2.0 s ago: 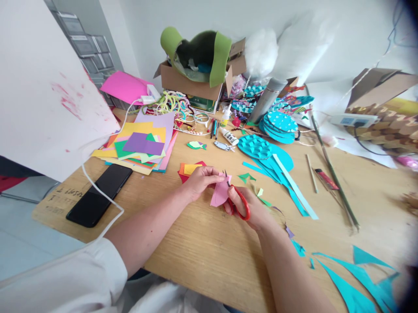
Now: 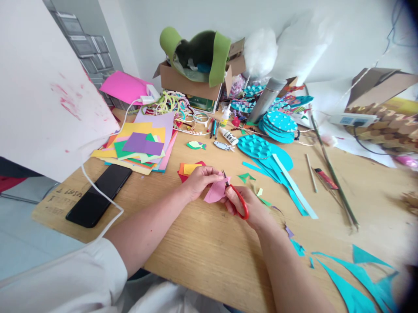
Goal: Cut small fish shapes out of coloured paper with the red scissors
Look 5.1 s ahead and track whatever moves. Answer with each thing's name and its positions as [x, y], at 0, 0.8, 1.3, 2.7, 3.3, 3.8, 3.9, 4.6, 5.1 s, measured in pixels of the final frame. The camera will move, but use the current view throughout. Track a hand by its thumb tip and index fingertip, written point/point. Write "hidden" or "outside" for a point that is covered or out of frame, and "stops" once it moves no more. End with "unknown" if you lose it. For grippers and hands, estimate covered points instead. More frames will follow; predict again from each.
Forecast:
red-handled scissors: [235, 195] [235, 195] [236, 197] [237, 200] [238, 199] [244, 188] [243, 188] [241, 189] [238, 188]
small pink paper piece: [216, 190] [213, 190] [213, 191] [209, 192] [212, 189] [224, 175] [225, 173] [223, 170] [220, 171]
left hand: [226, 178]/[221, 179] [226, 179]/[221, 180] [225, 182]/[221, 182] [224, 185]/[224, 184] [225, 178]/[222, 182] [222, 172]/[226, 179] [220, 171]/[226, 176] [225, 175]/[230, 180] [227, 176]/[228, 180]
right hand: [221, 189]/[225, 205] [220, 191]/[224, 205] [220, 193]/[226, 207] [225, 197]/[227, 210] [225, 196]/[230, 209] [236, 178]/[230, 196] [236, 177]/[230, 194] [233, 176]/[227, 195] [226, 178]/[219, 194]

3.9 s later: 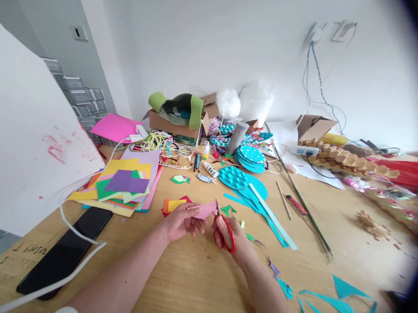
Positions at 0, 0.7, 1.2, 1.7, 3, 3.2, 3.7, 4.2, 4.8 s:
red-handled scissors: [223, 225] [221, 226] [219, 226] [218, 225] [212, 227] [211, 227] stops
small pink paper piece: [206, 210] [204, 207] [201, 209] [201, 209] [197, 206] [197, 205] [196, 203] stops
left hand: [201, 210]/[208, 212] [205, 213]/[212, 217] [208, 213]/[210, 217] [210, 213]/[211, 215] [206, 211]/[204, 218] stops
right hand: [215, 215]/[213, 232] [212, 214]/[210, 234] [206, 217]/[202, 233] [206, 217]/[203, 234] [202, 217]/[199, 231] [200, 220]/[198, 233] [198, 221]/[198, 233] [198, 222]/[201, 235] [198, 221]/[201, 236]

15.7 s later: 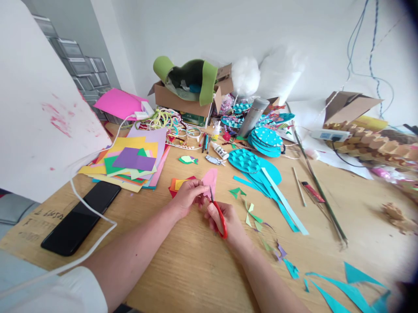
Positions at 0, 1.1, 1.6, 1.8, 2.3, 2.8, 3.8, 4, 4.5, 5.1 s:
right hand: [206, 203]/[210, 220] [213, 199]/[206, 217] [211, 200]/[205, 216] [211, 201]/[204, 216] [210, 202]/[207, 219] [210, 205]/[207, 220] stops

